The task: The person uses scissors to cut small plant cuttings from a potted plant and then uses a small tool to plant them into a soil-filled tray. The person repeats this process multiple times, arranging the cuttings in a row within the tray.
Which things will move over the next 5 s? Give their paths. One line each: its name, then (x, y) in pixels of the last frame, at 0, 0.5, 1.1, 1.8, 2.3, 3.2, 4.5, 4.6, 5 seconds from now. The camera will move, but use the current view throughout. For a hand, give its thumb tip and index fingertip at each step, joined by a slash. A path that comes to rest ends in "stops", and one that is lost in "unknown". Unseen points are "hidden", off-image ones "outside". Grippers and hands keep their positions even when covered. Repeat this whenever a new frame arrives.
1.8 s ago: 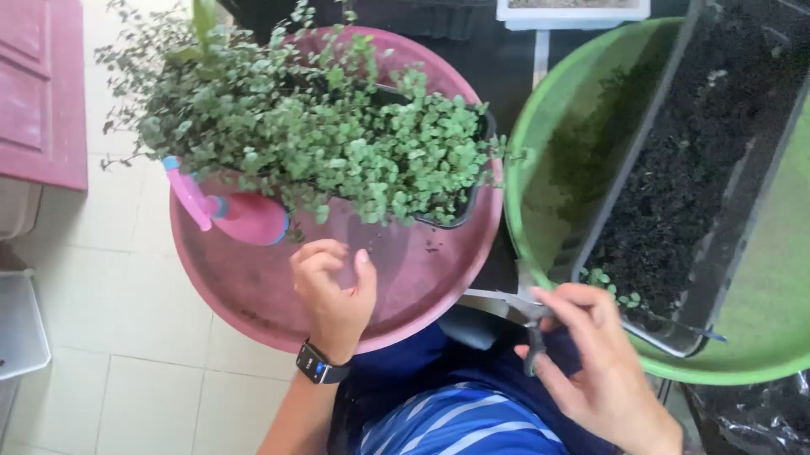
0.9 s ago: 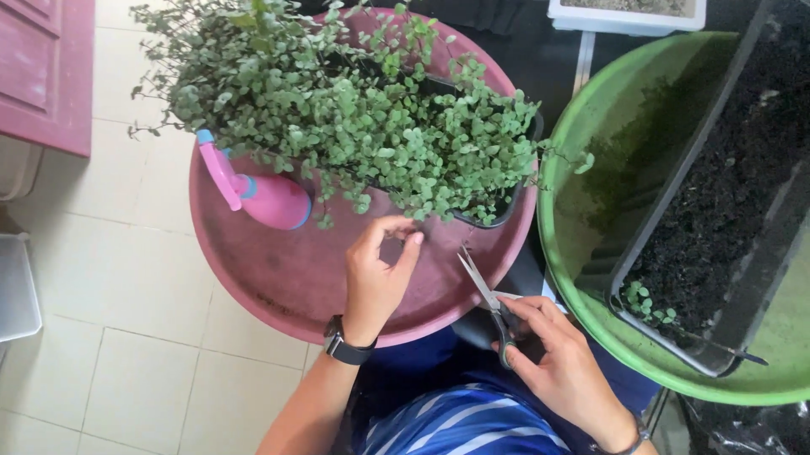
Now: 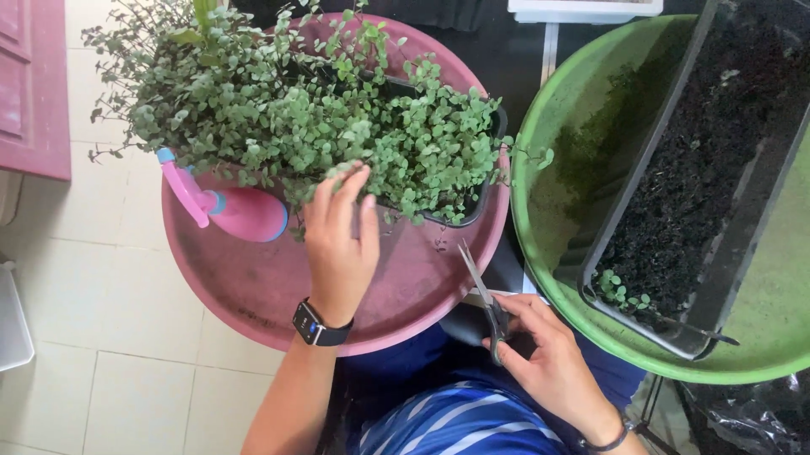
black-handled scissors: (489, 303) (471, 304) (390, 285) (384, 278) (392, 293) (390, 288) hidden hidden (379, 265)
small leafy plant cutting: hidden hidden (326, 222) (325, 235) (321, 237) (330, 243) (423, 259) (434, 262) (549, 310)
left hand: (366, 197)/(366, 171) (327, 206)/(320, 181) (322, 231)/(320, 222) (330, 237)/(300, 223) (323, 238)/(294, 226) (334, 245)/(316, 234) (418, 264)/(414, 268) (430, 268)/(423, 270) (536, 313)/(529, 315)
right hand: (490, 345)/(489, 297) (470, 354)/(464, 304) (383, 321)/(368, 297) (375, 307)/(365, 293) (385, 322)/(369, 297) (384, 318)/(367, 294) (378, 276)/(365, 265) (400, 299)/(386, 287) (570, 327)/(570, 308)

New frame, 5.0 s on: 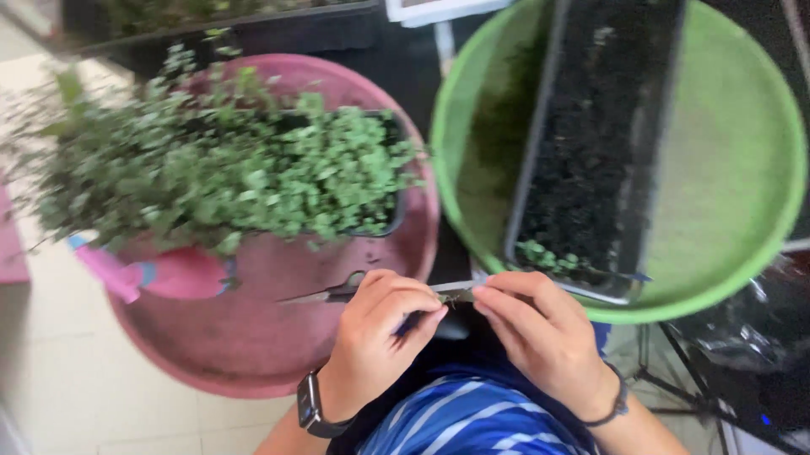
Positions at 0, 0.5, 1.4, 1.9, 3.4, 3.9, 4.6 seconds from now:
small leafy plant cutting: (456, 298) (578, 330) (654, 276) (629, 259) (600, 254) (597, 261) (596, 261)
thin metal planting tool: (620, 274) (620, 274) (618, 276) (616, 278) (711, 289) (696, 287) (685, 284)
left hand: (441, 305)/(435, 309) (576, 347)/(557, 303) (652, 274)/(651, 270) (616, 254)/(611, 257) (594, 259)/(607, 254) (585, 262)/(597, 256) (583, 255)/(588, 258)
right hand: (481, 308)/(476, 291) (595, 321)/(588, 315) (711, 305)/(701, 301) (639, 282)/(647, 267) (793, 295)/(792, 297) (777, 291)/(777, 293) (763, 285)/(763, 287)

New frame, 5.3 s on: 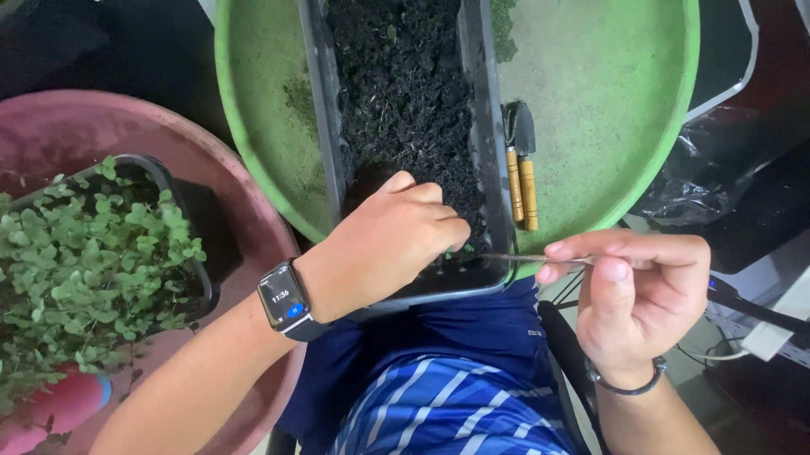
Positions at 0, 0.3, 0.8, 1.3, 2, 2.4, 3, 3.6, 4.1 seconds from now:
thin metal planting tool: (542, 259) (541, 257) (541, 255) (545, 256) (553, 263) (539, 265) (528, 261) (510, 272) (562, 253)
left hand: (440, 237)/(433, 258) (448, 238)/(433, 255) (454, 238)/(462, 243) (456, 243)/(442, 256) (455, 244)/(449, 260) (450, 242)/(446, 257) (447, 269)/(456, 252) (414, 218)/(440, 221) (457, 245)/(430, 259)
right hand: (613, 257)/(621, 252) (619, 257)/(629, 252) (613, 257)/(622, 249) (617, 265)/(632, 255) (630, 273)/(643, 266) (613, 274)/(622, 267) (592, 270)/(600, 262) (524, 286)/(537, 273) (655, 263)/(659, 254)

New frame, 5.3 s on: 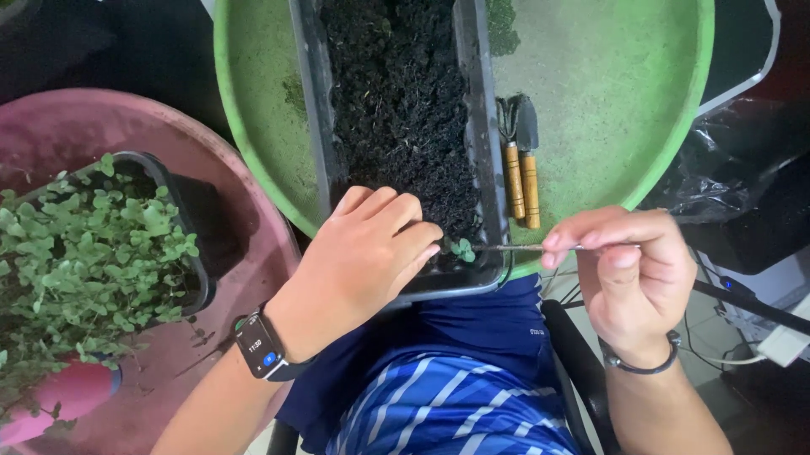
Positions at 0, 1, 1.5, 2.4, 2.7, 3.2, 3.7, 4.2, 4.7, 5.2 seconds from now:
small leafy plant cutting: (463, 250) (446, 251) stops
thin metal planting tool: (529, 248) (518, 265) (514, 257) (514, 259) (503, 257) (492, 257) (519, 271) (507, 272) (498, 280) (490, 259)
left hand: (432, 241)/(425, 243) (492, 308)/(479, 267) (482, 309)/(465, 266) (467, 304)/(441, 272) (467, 304)/(440, 275) (425, 312)/(398, 263) (407, 260)/(402, 244) (396, 259)/(400, 245) stops
right hand: (620, 255)/(593, 245) (575, 287)/(547, 280) (580, 280)/(555, 272) (584, 284)/(558, 271) (557, 283)/(536, 271) (547, 285)/(522, 276) (618, 318)/(570, 303) (596, 325)/(550, 306) (581, 325)/(536, 312) (582, 291)/(539, 278)

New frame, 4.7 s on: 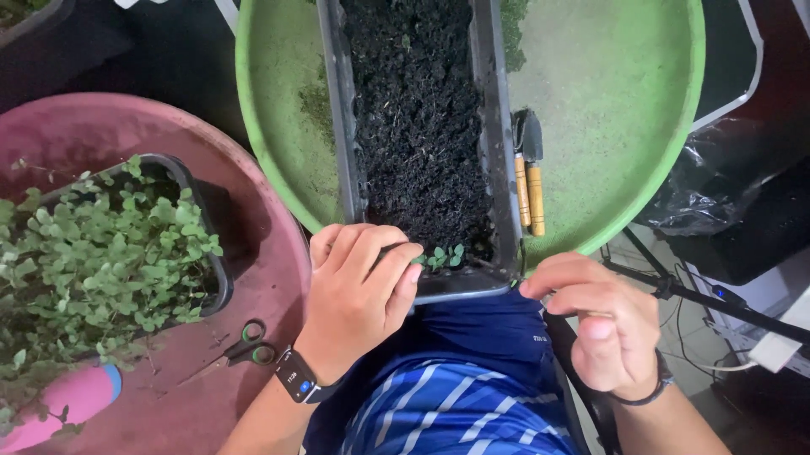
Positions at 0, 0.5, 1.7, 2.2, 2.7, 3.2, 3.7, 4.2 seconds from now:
thin metal planting tool: (516, 281) (507, 260) (524, 279) (525, 287) (519, 278) (512, 282) (474, 269) (477, 267)
right hand: (600, 321)/(552, 311) (597, 289)/(554, 279) (601, 327)/(567, 302) (607, 326)/(573, 306) (587, 310)/(559, 290) (573, 316)/(546, 296) (494, 270)/(479, 271) (489, 266)/(484, 263)

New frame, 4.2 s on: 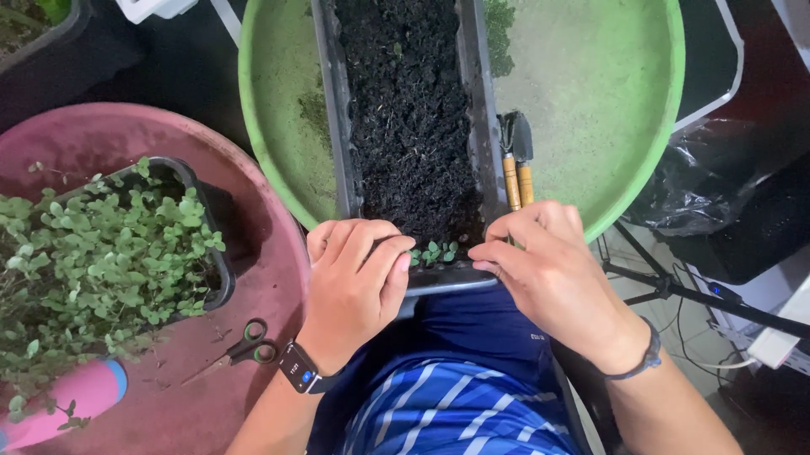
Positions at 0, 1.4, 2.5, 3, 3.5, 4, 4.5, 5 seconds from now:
right hand: (478, 258)/(473, 255) (498, 254)/(515, 287) (456, 260)/(504, 278) (476, 266)/(523, 285) (463, 257)/(511, 271) (493, 248)/(526, 283) (486, 259)/(481, 263) (505, 248)/(480, 264)

